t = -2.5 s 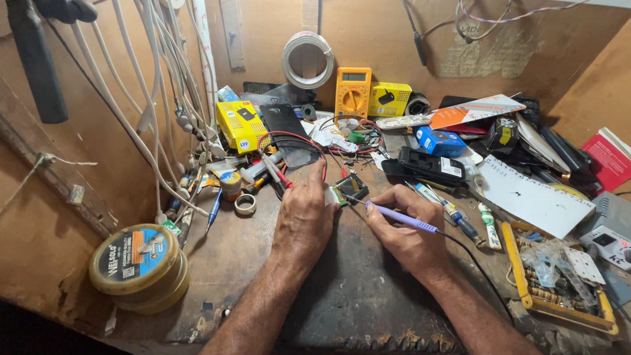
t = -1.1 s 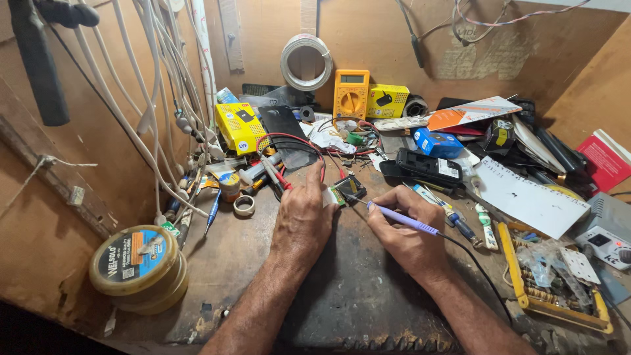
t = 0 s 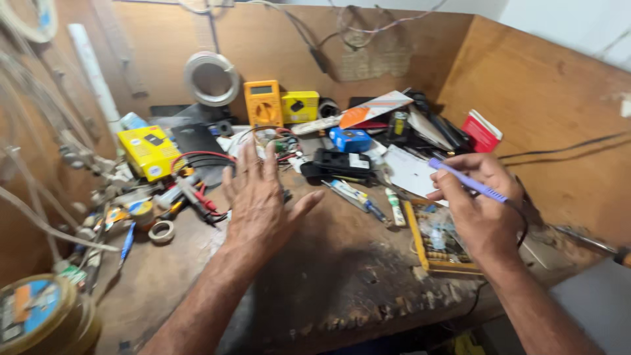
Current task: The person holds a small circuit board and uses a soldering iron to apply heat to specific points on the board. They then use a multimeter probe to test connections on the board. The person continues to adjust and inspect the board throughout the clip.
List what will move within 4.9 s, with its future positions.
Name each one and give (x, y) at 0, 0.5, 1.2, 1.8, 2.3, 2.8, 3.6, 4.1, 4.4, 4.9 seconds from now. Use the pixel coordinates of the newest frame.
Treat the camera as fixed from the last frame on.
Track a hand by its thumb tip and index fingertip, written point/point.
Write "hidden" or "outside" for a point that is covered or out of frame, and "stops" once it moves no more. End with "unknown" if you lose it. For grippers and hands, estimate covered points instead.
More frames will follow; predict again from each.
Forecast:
purple soldering iron: (466, 180) (582, 215) (607, 255) (596, 248) (560, 246) (560, 246) hidden hidden hidden hidden
small phone circuit board with attached display: (285, 197) (285, 197) (285, 197) (285, 197) (285, 197) (279, 202) (270, 210) (269, 210) stops
left hand: (320, 197)/(267, 143) (496, 228)/(499, 176) (521, 232)/(499, 177) (507, 246)/(493, 209) (369, 209)/(362, 175) (272, 219)/(256, 182) (270, 221)/(250, 176) stops
right hand: (440, 172)/(447, 167) (552, 203)/(555, 203) (564, 241)/(575, 241) (568, 235)/(554, 250) (505, 214)/(493, 224) (301, 203)/(295, 174) (291, 220)/(284, 188) (286, 219)/(281, 188) (288, 220)/(280, 185) (288, 222)/(282, 201)

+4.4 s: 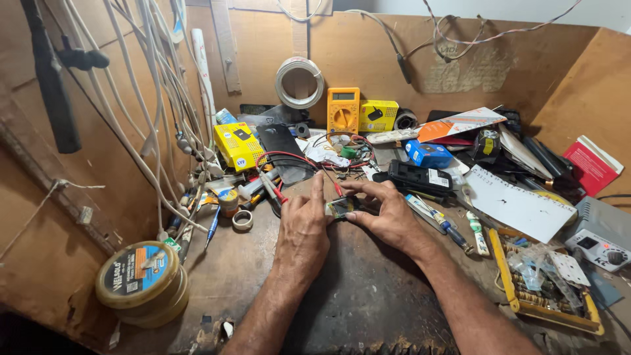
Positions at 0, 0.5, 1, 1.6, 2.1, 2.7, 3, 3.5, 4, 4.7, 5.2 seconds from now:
small phone circuit board with attached display: (339, 207) (338, 210) (340, 209) (348, 209) (349, 209) (352, 207) (348, 209) (361, 208) (359, 207) (359, 207) (348, 210)
left hand: (329, 218)/(316, 173) (327, 218)/(316, 172) (329, 220)/(316, 173) (336, 226)/(324, 178) (331, 229)/(341, 186) (333, 227)/(339, 185) (358, 207)/(340, 172) (354, 199)/(337, 172) (351, 199)/(337, 171) (354, 202)/(339, 173) (353, 204)/(339, 174)
right hand: (347, 220)/(342, 184) (346, 222)/(342, 200) (345, 220)/(342, 193) (362, 197)/(366, 194) (355, 198)/(362, 196) (358, 192)/(359, 196) (360, 188)/(358, 191) (363, 188)/(361, 193) (367, 187)/(362, 187) (372, 189)/(373, 191) (359, 201)/(361, 205)

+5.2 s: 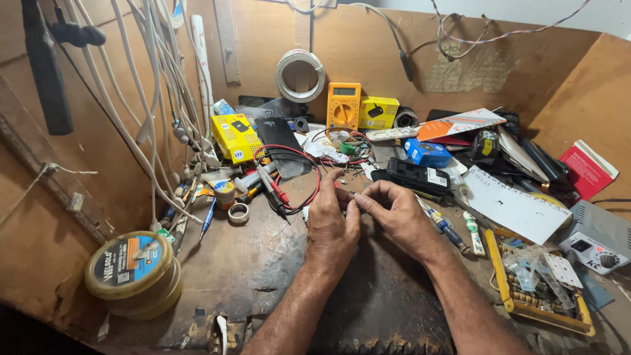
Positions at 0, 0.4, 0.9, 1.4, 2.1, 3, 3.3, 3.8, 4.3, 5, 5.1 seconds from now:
small phone circuit board with attached display: (347, 208) (355, 206) (354, 206) (354, 207) (335, 207) (330, 210) stops
left hand: (352, 202)/(339, 171) (349, 202)/(339, 170) (348, 202)/(327, 170) (348, 203)/(328, 170) (324, 218)/(313, 174) (317, 219)/(311, 175) stops
right hand: (358, 200)/(360, 204) (366, 192)/(363, 198) (365, 194)/(363, 194) (359, 196)/(360, 198) (351, 202)/(357, 203) (338, 210)/(343, 208) (337, 211)/(344, 209) (336, 209)/(343, 208) (335, 208)/(341, 206) (335, 211)/(344, 208) (335, 210)/(346, 207)

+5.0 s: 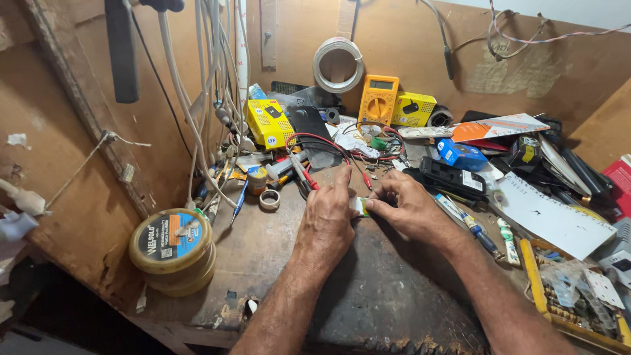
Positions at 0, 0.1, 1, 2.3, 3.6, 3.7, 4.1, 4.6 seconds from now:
right hand: (368, 207)/(376, 204) (368, 206)/(379, 204) (368, 209)/(374, 203) (375, 233)/(371, 205) (383, 228)/(377, 217) (386, 225)/(377, 209) (373, 235)/(369, 206) (375, 230)/(374, 206)

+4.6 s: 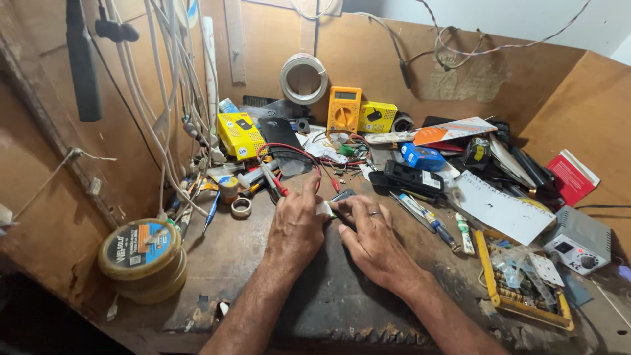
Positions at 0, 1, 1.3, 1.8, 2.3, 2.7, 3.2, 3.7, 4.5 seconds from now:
left hand: (323, 217)/(317, 174) (324, 216)/(315, 175) (325, 216)/(316, 173) (323, 215)/(316, 174) (321, 216)/(315, 174) (322, 217)/(316, 175) (322, 215)/(318, 175) (321, 218)/(318, 177) (313, 209)/(321, 185)
right hand: (343, 228)/(342, 206) (351, 222)/(344, 212) (349, 227)/(341, 213) (344, 229)/(340, 205) (350, 227)/(343, 213) (359, 210)/(358, 184) (349, 213)/(352, 187) (353, 218)/(351, 189) (353, 219)/(354, 189)

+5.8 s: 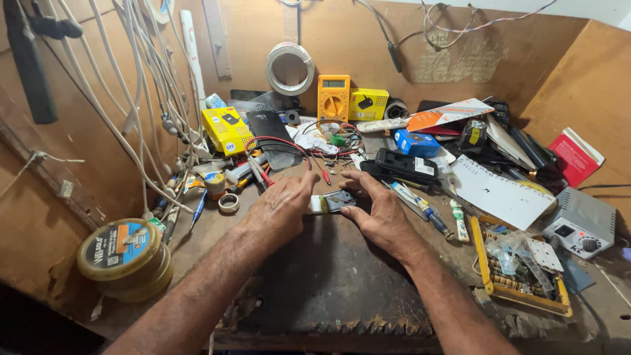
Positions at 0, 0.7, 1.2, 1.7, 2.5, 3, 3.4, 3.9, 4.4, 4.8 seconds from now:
left hand: (293, 208)/(312, 179) (340, 210)/(326, 168) (338, 211)/(325, 169) (338, 211)/(323, 169) (302, 211)/(294, 182) (302, 214)/(300, 197) (295, 208)/(305, 182) (301, 204)/(302, 167) (319, 194)/(315, 169) (340, 212)/(338, 190)
right hand: (342, 212)/(344, 173) (359, 197)/(360, 194) (357, 198)/(362, 196) (352, 194)/(361, 192) (338, 209)/(339, 180) (336, 211)/(337, 183) (333, 213)/(332, 184) (331, 216)/(331, 189) (355, 208)/(346, 168) (362, 197)/(360, 168)

